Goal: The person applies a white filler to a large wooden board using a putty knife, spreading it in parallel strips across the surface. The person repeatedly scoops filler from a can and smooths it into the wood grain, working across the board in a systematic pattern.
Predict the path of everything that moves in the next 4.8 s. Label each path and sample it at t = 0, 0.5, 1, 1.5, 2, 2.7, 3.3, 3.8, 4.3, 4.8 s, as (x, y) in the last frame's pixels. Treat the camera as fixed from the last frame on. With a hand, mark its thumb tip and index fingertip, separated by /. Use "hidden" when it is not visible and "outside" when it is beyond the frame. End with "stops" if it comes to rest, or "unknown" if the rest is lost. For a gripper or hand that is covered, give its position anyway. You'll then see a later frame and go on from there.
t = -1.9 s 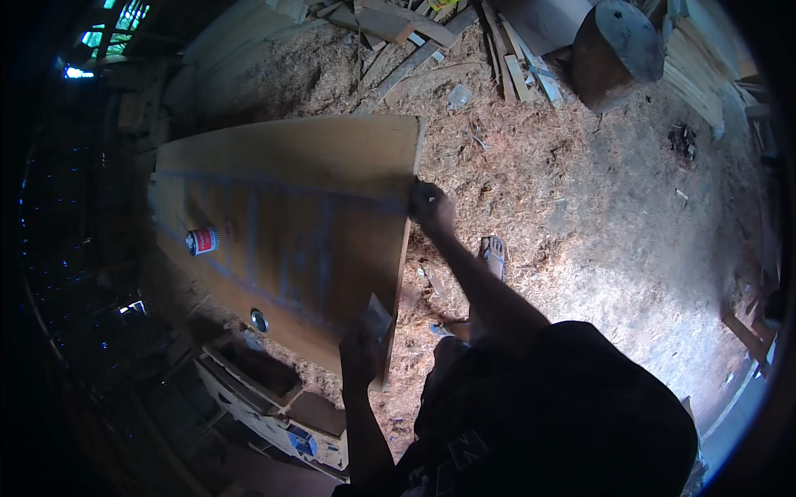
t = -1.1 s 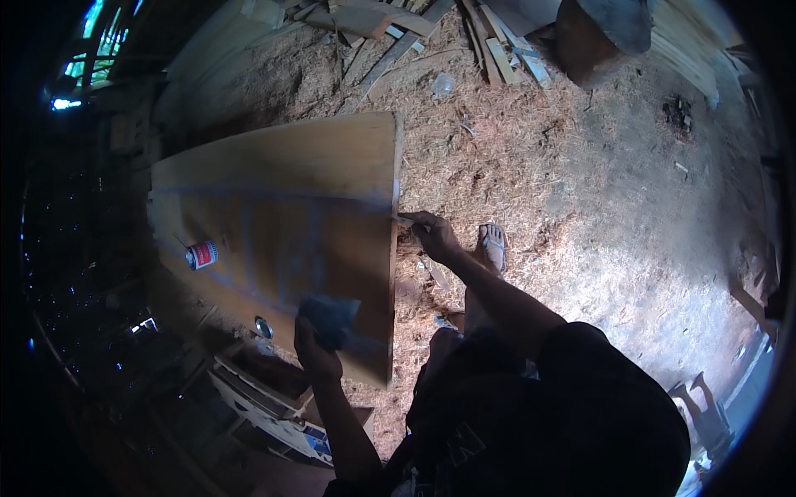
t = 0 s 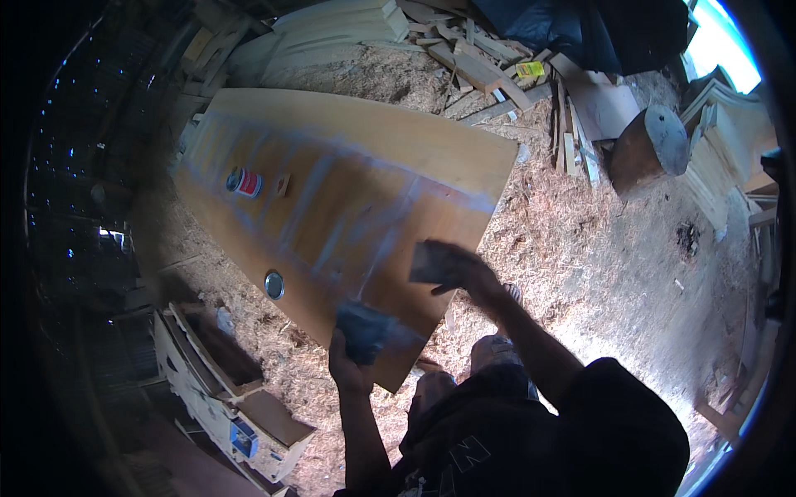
shiny metal putty scraper blade: (363, 331) (314, 361) (338, 314) (334, 299) (331, 336) (320, 345) (339, 342) (338, 340) (347, 343) (338, 345)
dark metal putty scraper blade: (430, 262) (318, 360) (381, 338) (469, 185) (470, 182) (489, 204) (523, 256) (509, 203) (489, 197) (483, 203)
left hand: (333, 331)/(346, 314) (295, 354)/(314, 338) (336, 330)/(334, 308) (333, 315)/(334, 295) (319, 338)/(325, 326) (312, 348)/(316, 335) (331, 344)/(333, 330) (329, 344)/(333, 332) (337, 347)/(341, 336) (328, 348)/(332, 336)
right hand: (450, 261)/(433, 244) (326, 387)/(306, 368) (390, 328)/(388, 321) (470, 190)/(467, 179) (488, 187)/(473, 185) (497, 201)/(490, 194) (527, 254)/(526, 248) (515, 204)/(510, 196) (495, 203)/(486, 194) (494, 201)/(490, 196)

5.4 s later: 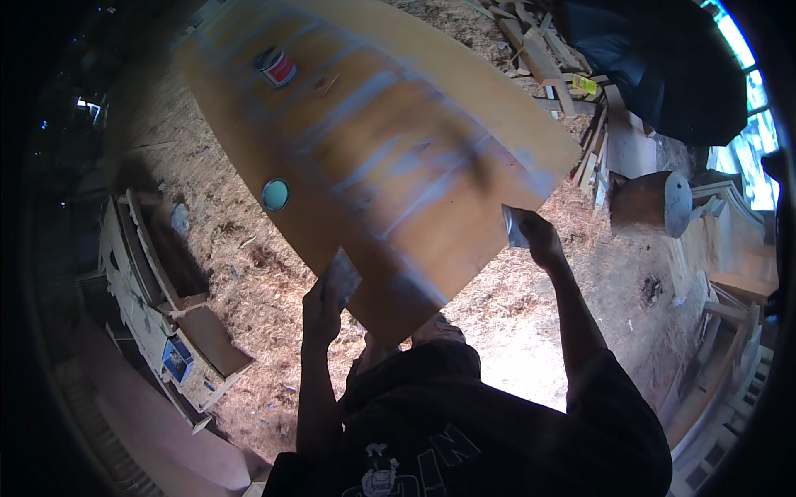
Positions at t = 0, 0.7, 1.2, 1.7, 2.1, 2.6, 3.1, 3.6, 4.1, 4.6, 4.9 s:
shiny metal putty scraper blade: (342, 277) (249, 268) (274, 275) (233, 261) (215, 254) (217, 230) (221, 170) (277, 181) (236, 186) (242, 172) (275, 155)
dark metal putty scraper blade: (515, 226) (503, 250) (473, 267) (475, 262) (323, 253) (206, 233) (264, 194) (349, 191) (398, 228) (392, 201) (389, 224)
left hand: (331, 281)/(334, 266) (235, 268)/(245, 263) (247, 271)/(261, 262) (211, 261)/(226, 250) (194, 251)/(208, 242) (197, 219)/(223, 207) (209, 185)/(226, 156) (264, 179)/(280, 173) (226, 171)/(239, 187) (225, 156)/(246, 169) (258, 136)/(278, 144)
right hand: (522, 224)/(517, 212) (509, 254)/(506, 240) (473, 295)/(460, 280) (489, 270)/(479, 254) (329, 259)/(325, 243) (217, 256)/(194, 235) (273, 191)/(286, 179) (355, 192)/(362, 183) (404, 238)/(404, 227) (388, 217)/(391, 199) (381, 231)/(385, 215)

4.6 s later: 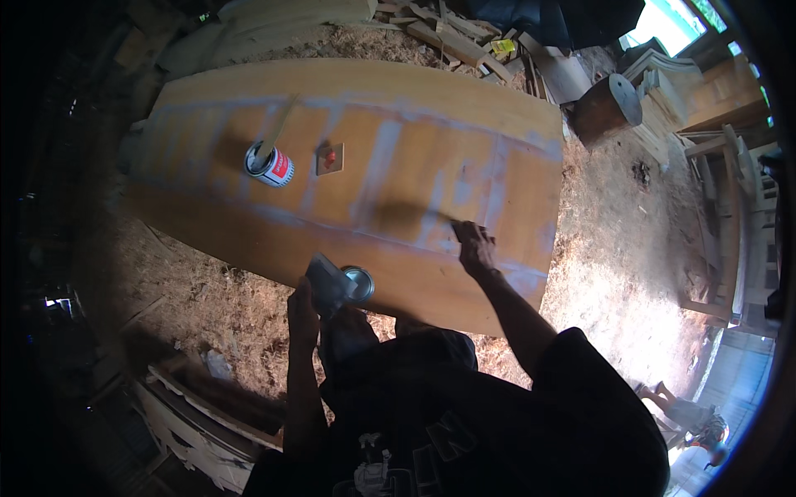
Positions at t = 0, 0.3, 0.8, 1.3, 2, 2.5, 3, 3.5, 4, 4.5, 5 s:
shiny metal putty scraper blade: (327, 283) (360, 247) (369, 243) (345, 246) (268, 245) (297, 193) (271, 182) (296, 196) (267, 194) (211, 223) (164, 162)
dark metal putty scraper blade: (460, 230) (465, 249) (456, 258) (444, 259) (477, 247) (390, 231) (415, 113) (428, 107) (351, 92) (269, 60) (153, 149)
red-and-white filler can with stir stick: (269, 164) (269, 164) (269, 164) (269, 164) (269, 164) (267, 163) (248, 157) stops
left hand: (302, 278)/(324, 278) (335, 238)/(349, 237) (348, 232)/(360, 245) (320, 236)/(337, 241) (248, 230)/(263, 236) (291, 180)/(298, 171) (263, 171)/(266, 164) (281, 185)/(290, 186) (254, 184)/(261, 182) (195, 215)/(209, 214) (155, 167)/(169, 156)
right hand: (465, 244)/(458, 228) (464, 259)/(456, 244) (453, 266)/(443, 253) (450, 267)/(446, 259) (489, 245)/(493, 241) (395, 230)/(398, 221) (424, 123)/(420, 114) (425, 110)/(422, 107) (356, 96)/(355, 91) (269, 52)/(275, 50) (157, 159)/(145, 153)

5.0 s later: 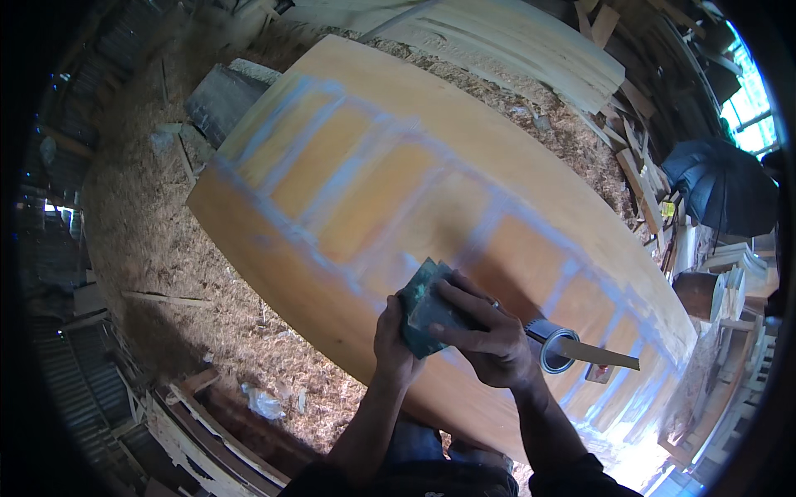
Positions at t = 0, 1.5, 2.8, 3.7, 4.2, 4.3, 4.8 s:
shiny metal putty scraper blade: (420, 304) (391, 440) (251, 342) (227, 275) (177, 268) (165, 252) (159, 254)
dark metal putty scraper blade: (445, 311) (503, 430) (323, 319) (280, 292) (199, 207) (215, 202) (236, 211)
left hand: (390, 301)/(426, 288) (400, 453)/(403, 434) (232, 327)/(251, 326) (211, 275)/(227, 258) (173, 276)/(183, 261) (160, 258)/(170, 247) (151, 255)/(162, 250)
right hand: (454, 342)/(439, 331) (524, 434)/(517, 414) (333, 332)/(327, 311) (284, 311)/(283, 288) (194, 210)/(204, 202) (213, 209)/(220, 199) (232, 229)/(233, 213)

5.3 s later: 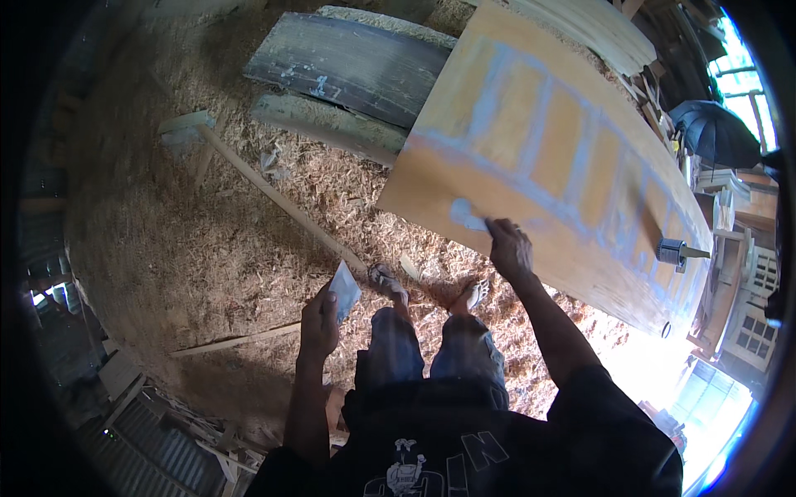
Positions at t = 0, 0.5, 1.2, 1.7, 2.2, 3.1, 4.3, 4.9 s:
shiny metal putty scraper blade: (343, 291) (350, 295) (348, 277) (360, 277) (346, 284) (330, 312) (506, 279) (569, 278)
dark metal putty scraper blade: (490, 226) (468, 219) (410, 216) (485, 186) (448, 192) (392, 194) (535, 284) (615, 263)
left hand: (331, 294)/(337, 282) (337, 297)/(344, 288) (327, 273)/(342, 270) (340, 270)/(352, 271) (327, 283)/(339, 289) (310, 313)/(324, 315) (481, 263)/(492, 256) (565, 284)/(567, 264)
right hand: (492, 248)/(482, 231) (477, 229)/(478, 220) (424, 231)/(412, 215) (487, 215)/(480, 196) (457, 199)/(449, 189) (407, 201)/(396, 191) (528, 309)/(528, 288) (624, 266)/(617, 255)

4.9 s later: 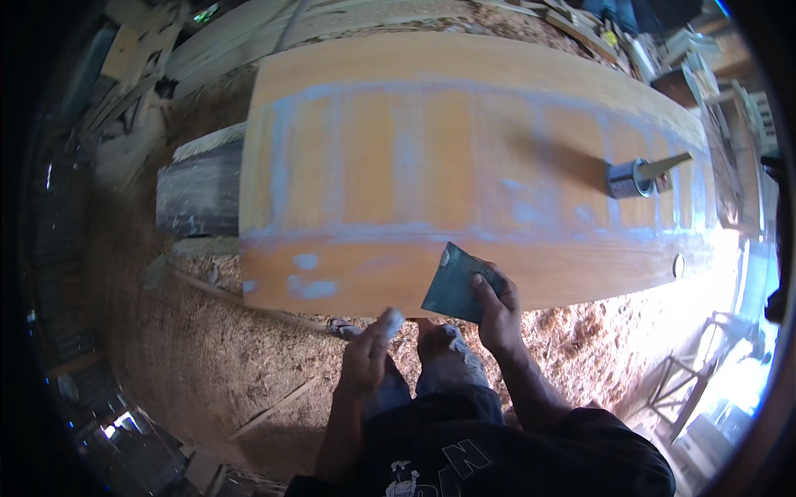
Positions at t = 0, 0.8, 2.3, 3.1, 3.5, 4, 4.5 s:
shiny metal putty scraper blade: (392, 324) (387, 335) (386, 325) (266, 246) (221, 180) stops
dark metal putty scraper blade: (458, 283) (486, 295) (474, 299) (377, 214) (279, 99) (297, 102) (275, 104)
left hand: (383, 335)/(387, 309) (390, 325)/(383, 324) (392, 317)/(379, 294) (257, 238)/(261, 239) (211, 172)/(213, 179) stops
right hand: (474, 282)/(466, 268) (503, 284)/(496, 282) (479, 288)/(478, 291) (372, 206)/(377, 200) (284, 104)/(282, 99) (300, 104)/(297, 99) (280, 110)/(276, 106)

